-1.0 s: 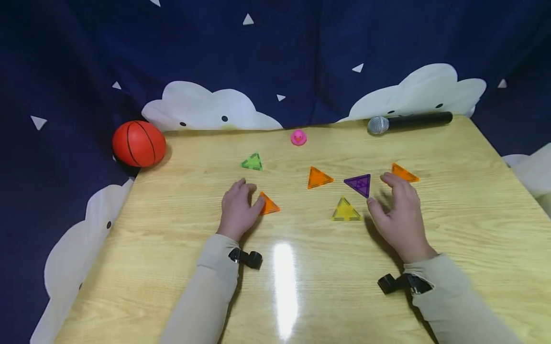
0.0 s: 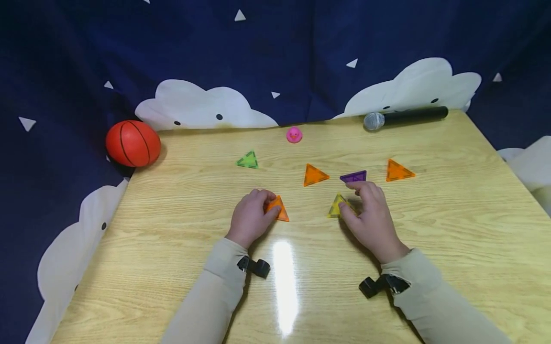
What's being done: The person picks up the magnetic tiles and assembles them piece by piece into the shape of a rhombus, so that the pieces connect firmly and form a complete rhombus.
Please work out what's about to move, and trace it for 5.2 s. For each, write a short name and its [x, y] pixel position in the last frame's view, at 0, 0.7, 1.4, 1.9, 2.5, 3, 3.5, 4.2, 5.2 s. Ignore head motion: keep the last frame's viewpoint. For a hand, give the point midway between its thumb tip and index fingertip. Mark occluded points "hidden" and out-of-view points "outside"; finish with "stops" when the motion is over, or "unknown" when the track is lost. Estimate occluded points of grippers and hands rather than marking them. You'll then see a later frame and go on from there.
orange triangular magnetic tile: [277, 210] [284, 215] [291, 220] stops
left hand: [279, 203] [285, 207] [288, 212] [290, 214] [292, 216] [291, 215] [279, 200] [256, 176] [252, 157]
right hand: [346, 194] [307, 214] [304, 226] stops

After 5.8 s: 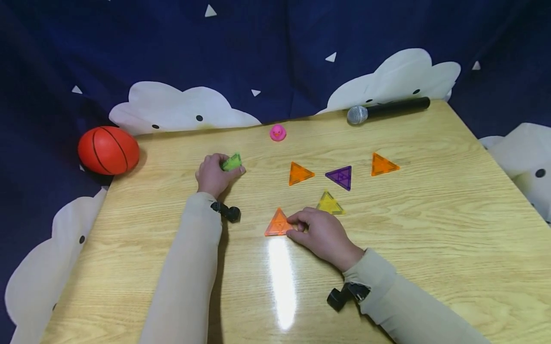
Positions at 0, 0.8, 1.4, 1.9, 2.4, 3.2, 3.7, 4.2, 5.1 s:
green triangular magnetic tile: [232, 162] [238, 168] [239, 175] [243, 182] [248, 193] [256, 206] [261, 212] stops
left hand: [238, 164] [242, 167] [242, 172] [246, 180] [250, 190] [257, 203] [263, 209] [265, 210] [266, 213]

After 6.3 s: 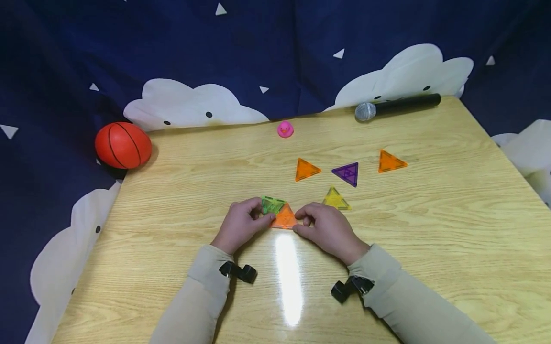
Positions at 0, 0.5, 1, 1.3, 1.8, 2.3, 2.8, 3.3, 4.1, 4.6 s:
orange triangular magnetic tile: [306, 170] [306, 170] [306, 170] [304, 169] [304, 172] [300, 181] [301, 186] [301, 200] [300, 212] [300, 213]
right hand: [296, 222] [307, 200] [306, 175] [304, 172] [304, 176] [298, 187] [300, 190] [303, 194] [301, 206] [300, 208]

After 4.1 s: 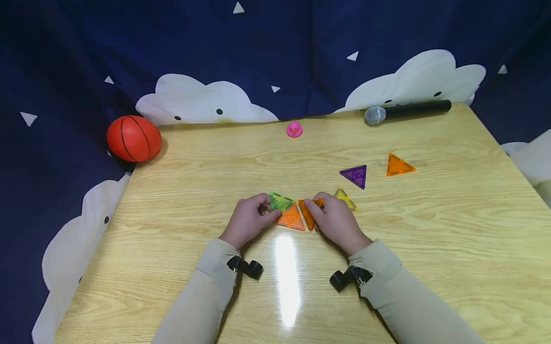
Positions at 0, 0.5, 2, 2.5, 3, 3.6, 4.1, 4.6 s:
green triangular magnetic tile: [280, 203] [280, 202] [282, 204] [286, 205] [288, 207] stops
orange triangular magnetic tile: [308, 211] [308, 212] [302, 208] [301, 207] stops
left hand: [278, 213] [278, 213] [283, 210] [287, 210] [290, 212] [292, 213] stops
right hand: [309, 205] [308, 207] [304, 213] [303, 213] [301, 214] [302, 214] [305, 211] [307, 209]

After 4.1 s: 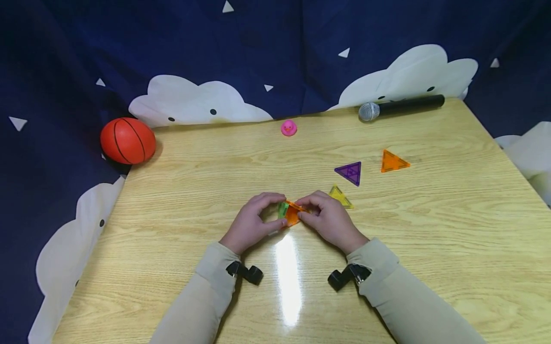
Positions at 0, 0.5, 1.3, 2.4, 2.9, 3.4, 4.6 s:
orange triangular magnetic tile: [292, 217] [293, 215] [291, 208] [285, 189] stops
green triangular magnetic tile: [282, 209] [282, 209] [279, 205] [280, 190] stops
orange triangular magnetic tile: [294, 205] [294, 203] [292, 198] [283, 176] stops
left hand: [289, 211] [289, 210] [288, 205] [273, 177] [293, 187] [324, 194] [341, 200]
right hand: [299, 210] [302, 208] [310, 195] [349, 164] [353, 167] [353, 169] [359, 170]

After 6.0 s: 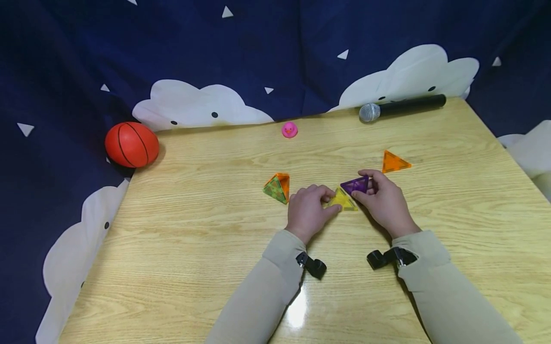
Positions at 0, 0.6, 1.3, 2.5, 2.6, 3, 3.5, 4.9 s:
purple triangular magnetic tile: [356, 186] [356, 189] [357, 190] [352, 193] [352, 193] [352, 193] [351, 193] [346, 194]
yellow triangular magnetic tile: [341, 200] [340, 200] [340, 196] [336, 194] [336, 194] [336, 194] [336, 194] [331, 188]
orange triangular magnetic tile: [393, 162] [393, 162] [393, 162] [393, 163] [393, 162] [398, 167] [394, 173] [357, 184]
left hand: [340, 201] [338, 200] [338, 195] [336, 191] [336, 191] [336, 191] [335, 190] [339, 185]
right hand: [358, 182] [359, 182] [358, 184] [395, 161] [393, 161] [396, 166] [399, 166] [363, 186]

